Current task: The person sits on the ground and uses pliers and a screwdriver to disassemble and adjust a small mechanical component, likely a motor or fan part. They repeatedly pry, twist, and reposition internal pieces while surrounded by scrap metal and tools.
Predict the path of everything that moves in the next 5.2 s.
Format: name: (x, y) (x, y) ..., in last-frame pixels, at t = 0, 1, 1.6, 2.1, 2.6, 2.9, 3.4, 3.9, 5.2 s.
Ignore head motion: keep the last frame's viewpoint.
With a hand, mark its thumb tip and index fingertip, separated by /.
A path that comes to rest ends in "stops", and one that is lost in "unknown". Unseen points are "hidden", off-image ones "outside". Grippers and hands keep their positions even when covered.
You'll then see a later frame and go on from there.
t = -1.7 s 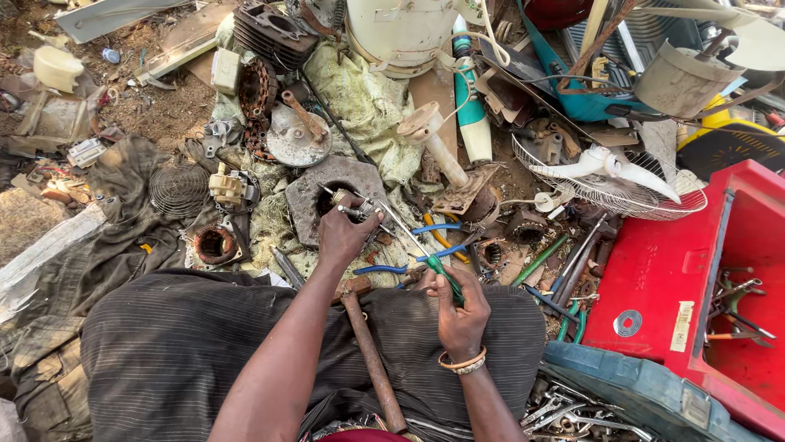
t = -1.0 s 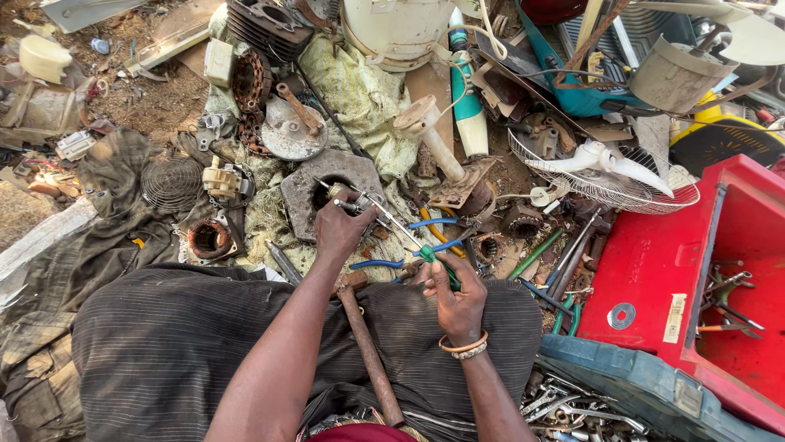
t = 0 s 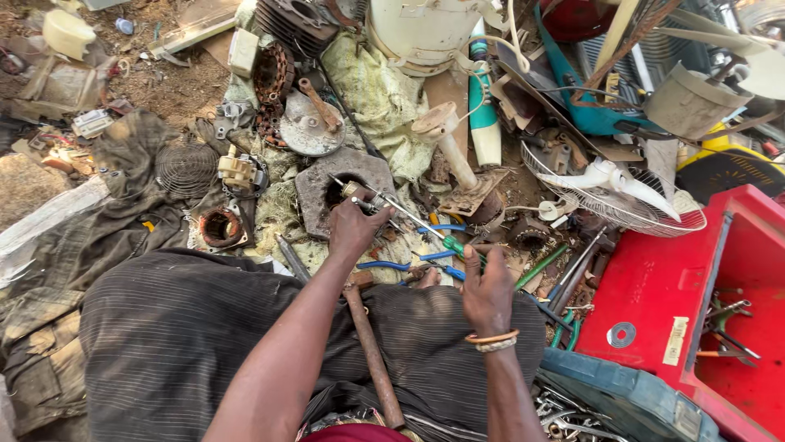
right hand: (466, 249)/(475, 251) (457, 243)/(462, 238) (458, 244)/(467, 244) (465, 244)/(465, 243) (464, 247)/(470, 242) (467, 251)/(475, 243) (465, 249)/(475, 247) (461, 252)/(472, 242) (469, 240)/(478, 236)

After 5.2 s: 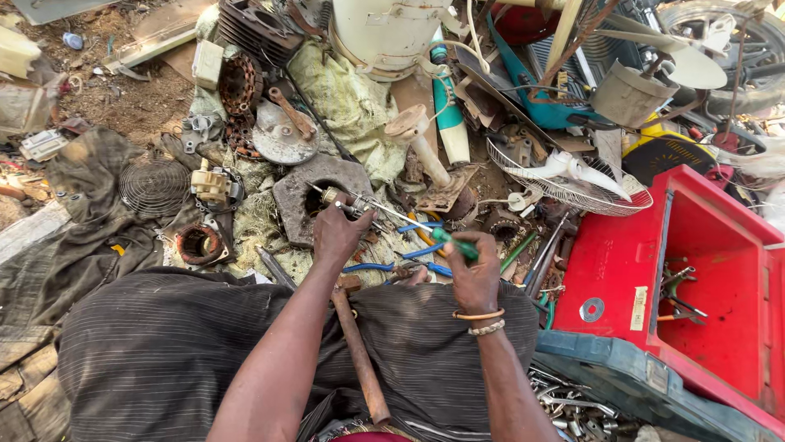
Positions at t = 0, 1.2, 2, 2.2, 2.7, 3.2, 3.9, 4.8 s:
left hand: (377, 216)/(353, 208) (425, 297)/(415, 277) (435, 283)/(429, 270) (419, 296)/(411, 295) (397, 296)/(384, 291) (370, 226)/(342, 191) (365, 221)/(351, 208) (367, 222)/(353, 206)
right hand: (448, 240)/(456, 236) (463, 226)/(463, 233) (461, 216)/(464, 223) (460, 212)/(463, 219) (455, 221)/(464, 226) (451, 236)/(456, 244) (448, 236)/(454, 238) (448, 243)/(458, 236)

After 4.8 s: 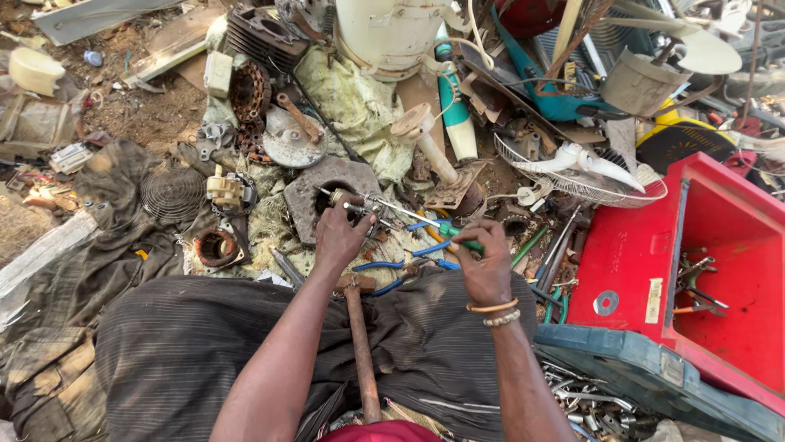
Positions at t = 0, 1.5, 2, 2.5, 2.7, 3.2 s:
green-handled screwdriver: (433, 225) (405, 283) (401, 307) (368, 286) stops
small metal motor with shaft: (353, 204) (383, 208) (358, 200) (358, 208) (358, 211) (373, 212)
left hand: (374, 218)/(360, 203) (379, 203)/(373, 196) (349, 206)/(336, 201) (360, 222)/(354, 216) (357, 220)/(355, 214) (362, 213)/(365, 207)
right hand: (453, 235)/(463, 228) (420, 296)/(427, 290) (413, 373)/(418, 364) outside outside outside

